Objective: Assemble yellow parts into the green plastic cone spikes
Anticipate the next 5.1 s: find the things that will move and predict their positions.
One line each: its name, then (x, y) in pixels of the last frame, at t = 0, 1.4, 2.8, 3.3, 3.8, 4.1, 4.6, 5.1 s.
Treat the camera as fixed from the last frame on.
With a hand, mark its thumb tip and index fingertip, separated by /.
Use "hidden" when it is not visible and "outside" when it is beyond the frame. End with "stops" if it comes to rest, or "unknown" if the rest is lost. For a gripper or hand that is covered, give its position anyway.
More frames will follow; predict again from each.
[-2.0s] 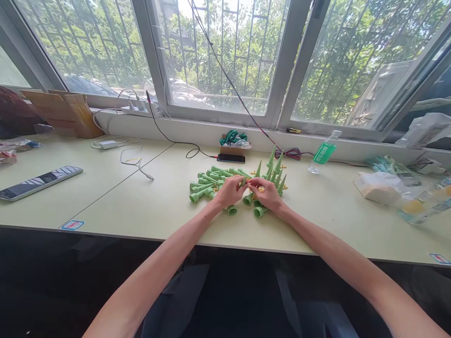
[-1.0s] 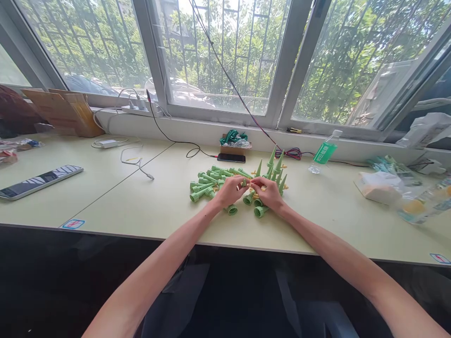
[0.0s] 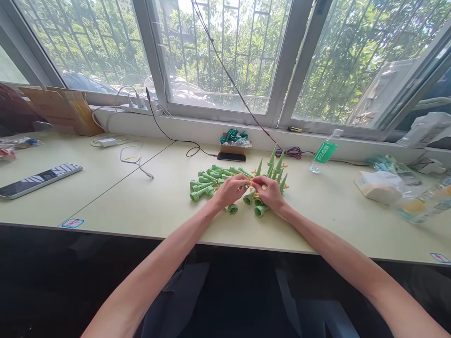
green plastic cone spike: (243, 184) (243, 186) (244, 187) (245, 184) (242, 178) (241, 172) (246, 163) (248, 169)
left hand: (248, 186)/(253, 187) (249, 188)/(250, 193) (249, 188)/(251, 190) (249, 186)/(251, 188) (246, 181)/(247, 180) (241, 173)/(240, 175) (248, 160)/(247, 162) (250, 167)/(247, 167)
right hand: (252, 183)/(251, 184) (252, 184)/(250, 185) (252, 183)/(249, 184) (252, 183)/(250, 184) (256, 177)/(253, 185) (251, 182)/(249, 189) (248, 184)/(247, 193) (248, 185)/(249, 195)

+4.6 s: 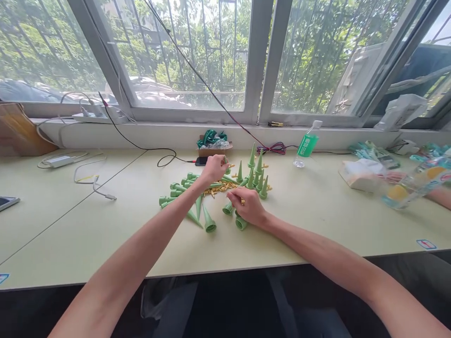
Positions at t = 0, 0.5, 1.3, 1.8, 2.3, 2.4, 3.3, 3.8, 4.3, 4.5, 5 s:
green plastic cone spike: hidden hidden (225, 183) (225, 186) (222, 187) (221, 186) (202, 161) (215, 165) (220, 166) (219, 164) (219, 176)
left hand: (230, 165)/(229, 167) (233, 171)/(230, 172) (221, 180)/(224, 180) (220, 184)/(222, 185) (224, 190)/(222, 187) (224, 189)/(222, 187) (205, 167)/(203, 170) (215, 172)/(211, 175) (219, 175)/(216, 177) (220, 171)/(218, 174) (223, 184)/(221, 184)
right hand: (229, 194)/(230, 204) (229, 195)/(232, 205) (228, 197)/(231, 206) (228, 197)/(231, 206) (228, 191)/(232, 202) (229, 191)/(232, 202) (211, 231)/(213, 225) (212, 226)/(214, 224) (216, 216)/(217, 216) (219, 209)/(218, 211) (228, 196)/(225, 197)

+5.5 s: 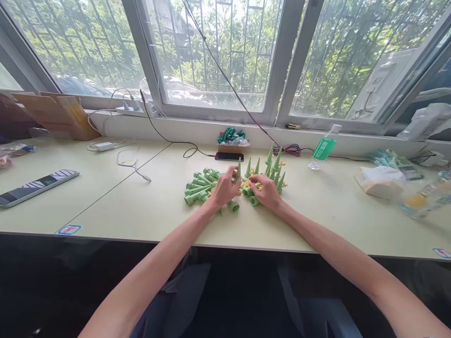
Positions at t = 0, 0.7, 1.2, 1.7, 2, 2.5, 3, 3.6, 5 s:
left hand: (241, 178)/(240, 171) (237, 174)/(238, 170) (239, 175)/(239, 172) (239, 174)/(238, 171) (238, 173)/(237, 170) (238, 173)/(238, 170) (238, 173)/(238, 172) (240, 175)/(239, 174) (249, 180)/(247, 181)
right hand: (250, 183)/(248, 181) (238, 198)/(234, 199) (237, 200)/(233, 200) (237, 199)/(235, 201) (237, 199)/(234, 200) (237, 200)/(232, 196) (239, 199)/(233, 199) (241, 198)/(233, 200) (258, 176)/(252, 176)

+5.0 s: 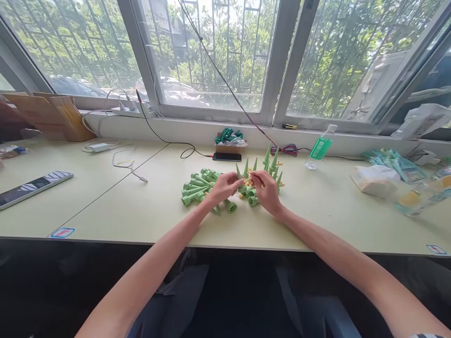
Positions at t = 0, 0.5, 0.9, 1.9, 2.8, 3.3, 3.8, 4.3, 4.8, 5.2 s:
green plastic cone spike: (239, 174) (236, 176) (236, 175) (235, 175) (236, 180) (235, 180) (233, 178) (233, 180) stops
right hand: (255, 176)/(249, 176) (253, 177)/(248, 178) (251, 179)/(247, 179) (250, 179)/(246, 181) (246, 184)/(246, 183) (247, 182)/(246, 185) (248, 183)/(245, 182) (248, 183)/(243, 182) (246, 185)/(241, 182) (241, 190)/(239, 180)

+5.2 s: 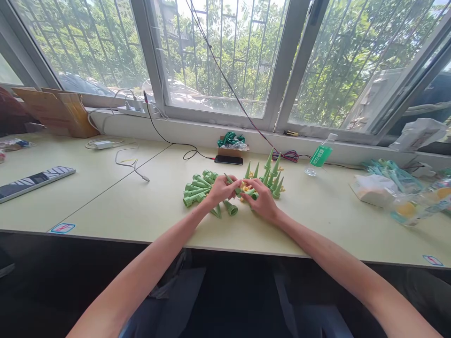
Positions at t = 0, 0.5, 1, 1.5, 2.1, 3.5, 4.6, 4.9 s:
right hand: (242, 193)/(241, 183) (239, 197)/(242, 179) (241, 196)/(242, 179) (241, 197)/(241, 179) (242, 197)/(243, 179) (248, 186)/(248, 181) (247, 188)/(247, 191) (247, 188)/(248, 194)

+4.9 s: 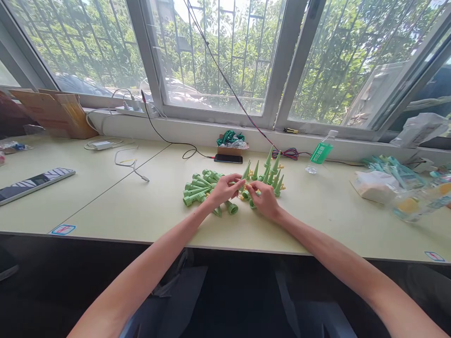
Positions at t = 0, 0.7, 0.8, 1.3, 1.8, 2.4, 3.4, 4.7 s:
left hand: (248, 182)/(245, 183) (243, 174)/(243, 180) (243, 174)/(243, 180) (247, 179)/(242, 180) (247, 182)/(241, 178) (248, 185)/(243, 178) (240, 171)/(243, 195) (241, 174)/(242, 195)
right hand: (247, 186)/(248, 193) (253, 181)/(249, 180) (252, 182)/(249, 180) (251, 183)/(248, 180) (252, 183)/(249, 180) (252, 183)/(252, 190) (252, 182)/(248, 183) (250, 185)/(247, 183)

